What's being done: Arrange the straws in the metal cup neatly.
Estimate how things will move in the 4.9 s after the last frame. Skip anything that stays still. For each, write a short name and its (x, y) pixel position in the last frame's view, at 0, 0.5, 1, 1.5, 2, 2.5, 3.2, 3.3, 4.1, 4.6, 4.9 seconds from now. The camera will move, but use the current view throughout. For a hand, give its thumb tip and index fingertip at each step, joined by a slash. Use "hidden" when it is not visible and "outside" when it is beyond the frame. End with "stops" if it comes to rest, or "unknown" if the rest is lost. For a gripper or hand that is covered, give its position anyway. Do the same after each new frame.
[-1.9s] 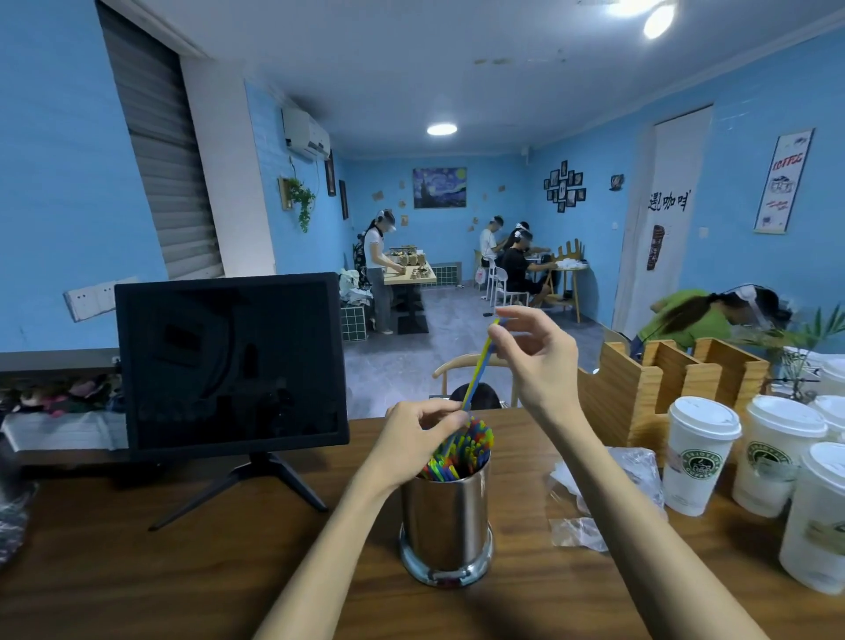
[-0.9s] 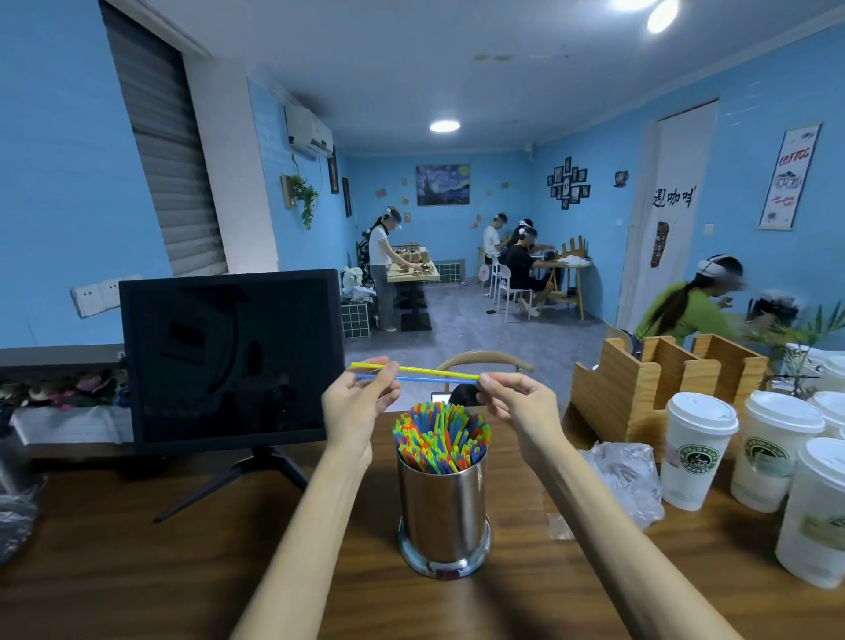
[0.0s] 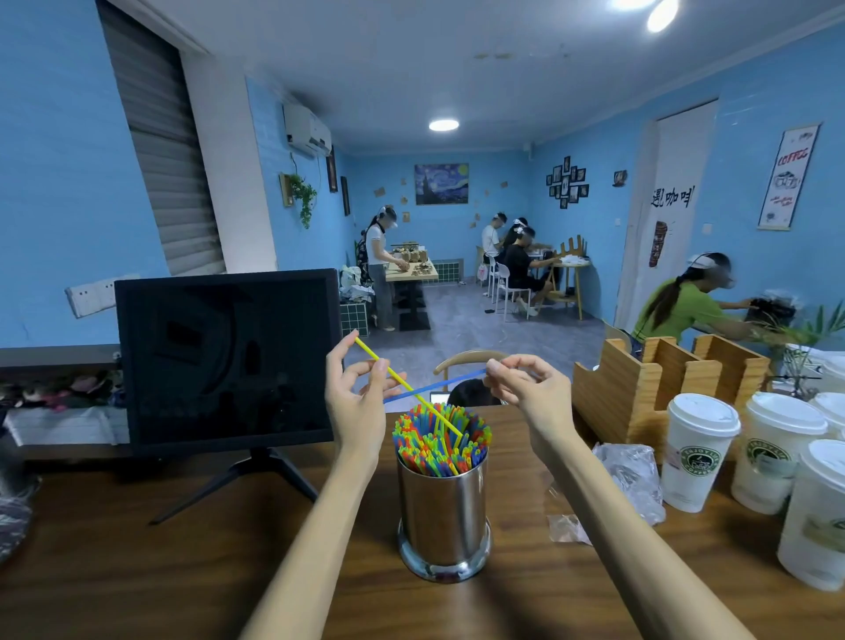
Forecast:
yellow straw: (408, 387) (388, 366) (400, 360) (444, 392) hidden hidden hidden hidden hidden hidden hidden
blue straw: (437, 387) (444, 357) (407, 359) (449, 397) hidden hidden hidden hidden hidden hidden hidden
green straw: hidden hidden hidden hidden hidden hidden hidden (447, 419) (415, 390) hidden hidden
left hand: (381, 361)/(355, 333) (360, 348)/(331, 325) (386, 338)/(357, 319) (450, 369)/(449, 336) (445, 415)/(458, 423) (428, 431)/(441, 444) (415, 446)/(431, 422) (427, 432)/(435, 413) (411, 365)/(401, 353) (431, 417)/(437, 422) (418, 401)/(432, 415)
right hand: (490, 366)/(500, 366) (506, 365)/(502, 371) (457, 400)/(466, 407) (443, 432)/(448, 425) (454, 444)/(463, 443) (419, 479)/(426, 456) (438, 413)/(436, 407) (448, 377)/(446, 374) (437, 435)/(447, 435) (420, 471)/(421, 450) (419, 461)/(422, 453)

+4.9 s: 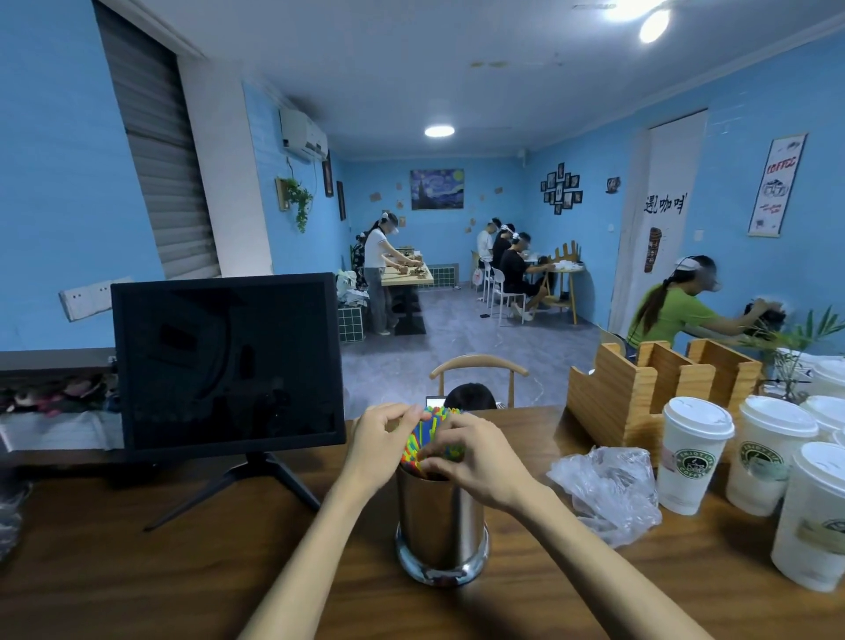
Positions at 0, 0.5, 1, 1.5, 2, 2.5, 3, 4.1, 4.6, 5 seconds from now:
yellow straw: hidden hidden hidden (415, 428) (474, 366) (462, 415) hidden hidden hidden hidden
left hand: (417, 405)/(431, 419) (414, 455)/(420, 440) (430, 475)/(430, 455) (405, 397)/(406, 382) (403, 399)/(406, 390) (441, 472)/(433, 460) (423, 437)/(425, 418) (422, 461)/(423, 447) (443, 460)/(408, 411) (445, 487)/(420, 424)
right hand: (418, 464)/(421, 456) (433, 453)/(434, 448) (434, 455)/(433, 445) (427, 449)/(424, 428) (502, 349)/(499, 353) (454, 409)/(448, 370) (447, 414)/(440, 420) (435, 441)/(430, 442) (450, 438)/(477, 385) (434, 493)/(490, 388)

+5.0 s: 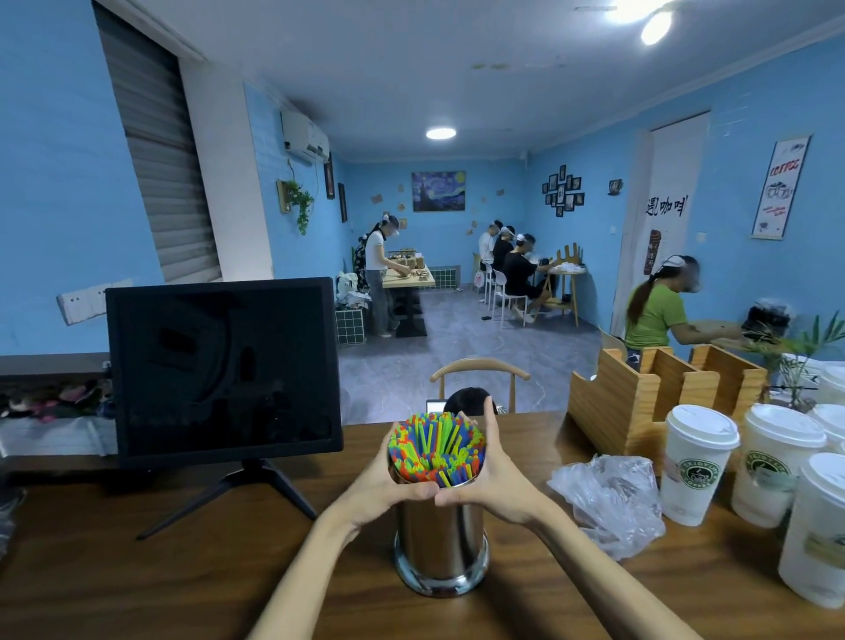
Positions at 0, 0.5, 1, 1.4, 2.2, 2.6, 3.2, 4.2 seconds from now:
left hand: (442, 499)/(417, 433) (467, 489)/(423, 398) (469, 483)/(424, 392) (463, 477)/(418, 395) (448, 487)/(438, 416) (429, 471)/(426, 429) (427, 434)/(441, 432) (371, 320)/(368, 309)
right hand: (431, 504)/(489, 396) (420, 472)/(464, 382) (416, 467)/(443, 399) (419, 462)/(441, 402) (427, 466)/(443, 412) (428, 460)/(430, 431) (457, 435)/(446, 435) (457, 409)/(447, 405)

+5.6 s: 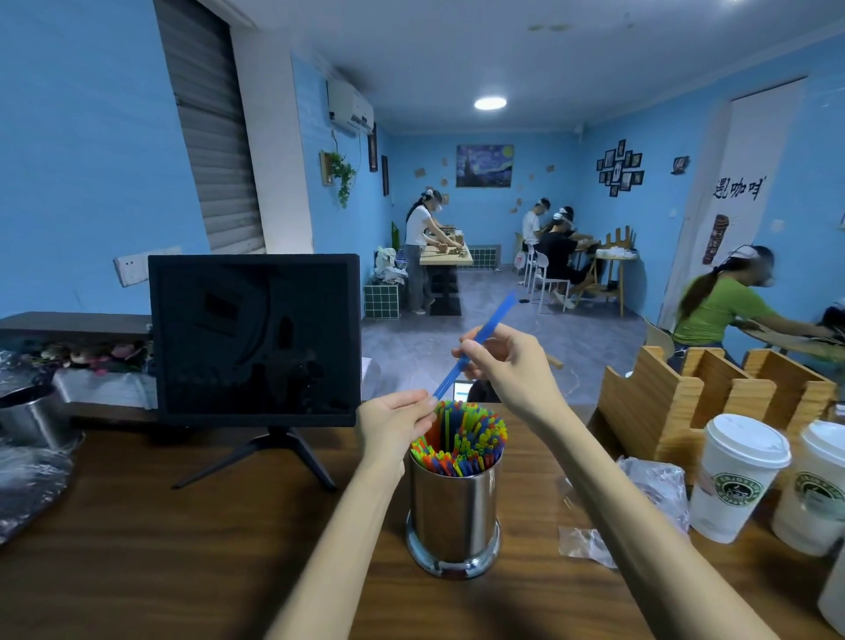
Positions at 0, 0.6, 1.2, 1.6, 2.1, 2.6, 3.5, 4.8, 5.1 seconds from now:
small bunch of blue straws: (474, 347) (477, 349) (453, 409) (455, 402) (469, 392) (478, 360) hidden hidden hidden
left hand: (436, 404)/(426, 395) (436, 404)/(432, 393) (453, 365)/(460, 350) (455, 379)/(453, 363) (450, 388)/(443, 380) (437, 372)/(441, 364) (458, 415)/(459, 411) (461, 413)/(462, 417) (456, 415)/(459, 397)
right hand: (467, 342)/(464, 346) (469, 344)/(469, 344) (448, 421)/(447, 420) (448, 419)/(445, 413) (462, 396)/(464, 396) (507, 349)/(532, 342) (461, 437)/(463, 435) (464, 425)/(463, 424) (448, 436)/(467, 437)

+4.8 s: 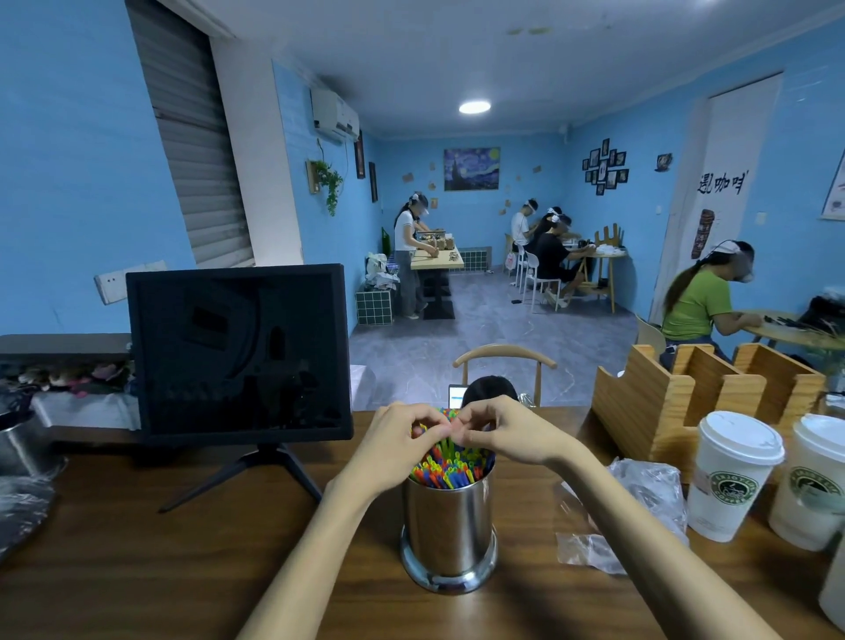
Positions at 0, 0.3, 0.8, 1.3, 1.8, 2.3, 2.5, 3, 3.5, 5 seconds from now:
green straw: hidden hidden hidden (435, 370) (491, 377) hidden hidden hidden hidden hidden
yellow straw: hidden hidden hidden hidden hidden hidden (435, 425) (441, 386) (465, 389) hidden
left hand: (450, 423)/(452, 427) (446, 426)/(448, 407) (432, 420)/(429, 400) (376, 322)/(375, 316) (465, 448)/(456, 439) (451, 426)/(444, 421) (428, 384)/(427, 383) (365, 362)/(367, 366) (442, 424)/(439, 425) (441, 420)/(442, 408)
right hand: (455, 435)/(453, 433) (438, 448)/(458, 447) (439, 437)/(455, 441) (454, 403)/(449, 409) (504, 346)/(501, 328) (451, 425)/(449, 424) (456, 426)/(449, 422) (463, 405)/(454, 386) (460, 367)/(462, 326) (452, 434)/(443, 411)

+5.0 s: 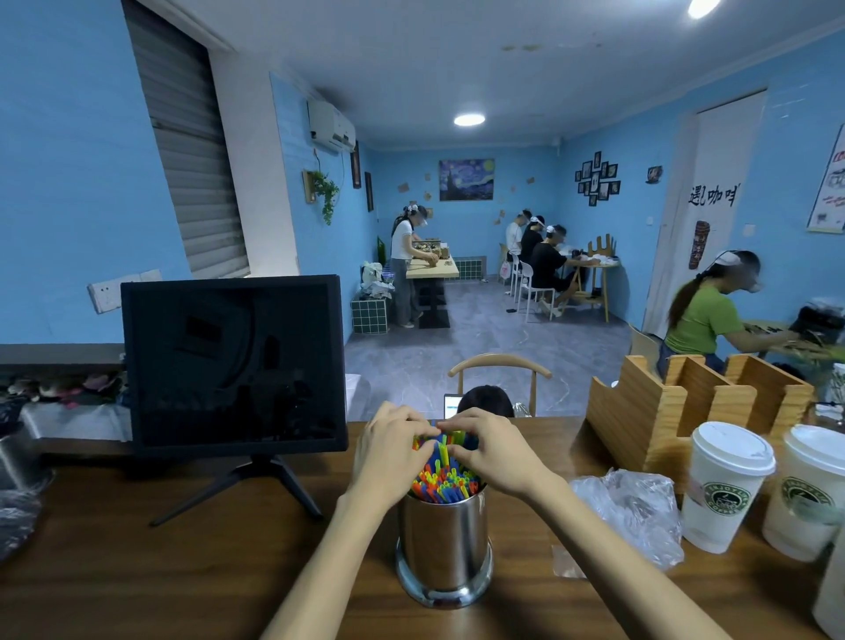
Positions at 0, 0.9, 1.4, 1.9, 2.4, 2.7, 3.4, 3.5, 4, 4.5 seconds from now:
blue straw: hidden hidden (427, 439) (424, 375) (459, 372) (483, 384) (462, 393) (463, 392) (455, 426) hidden
left hand: (436, 432)/(438, 419) (439, 440)/(439, 433) (430, 408)/(433, 399) (378, 343)/(372, 337) (403, 401)/(398, 394) (454, 437)/(454, 431) (428, 427)/(435, 423) (422, 427)/(433, 424) (412, 430)/(420, 418) (424, 430)/(420, 423)
right hand: (448, 446)/(438, 422) (444, 446)/(442, 424) (447, 434)/(436, 422) (451, 406)/(445, 415) (503, 357)/(499, 349) (488, 340)/(491, 315) (488, 348)/(501, 328) (493, 347)/(507, 328) (448, 409)/(451, 395) (445, 434)/(454, 437)

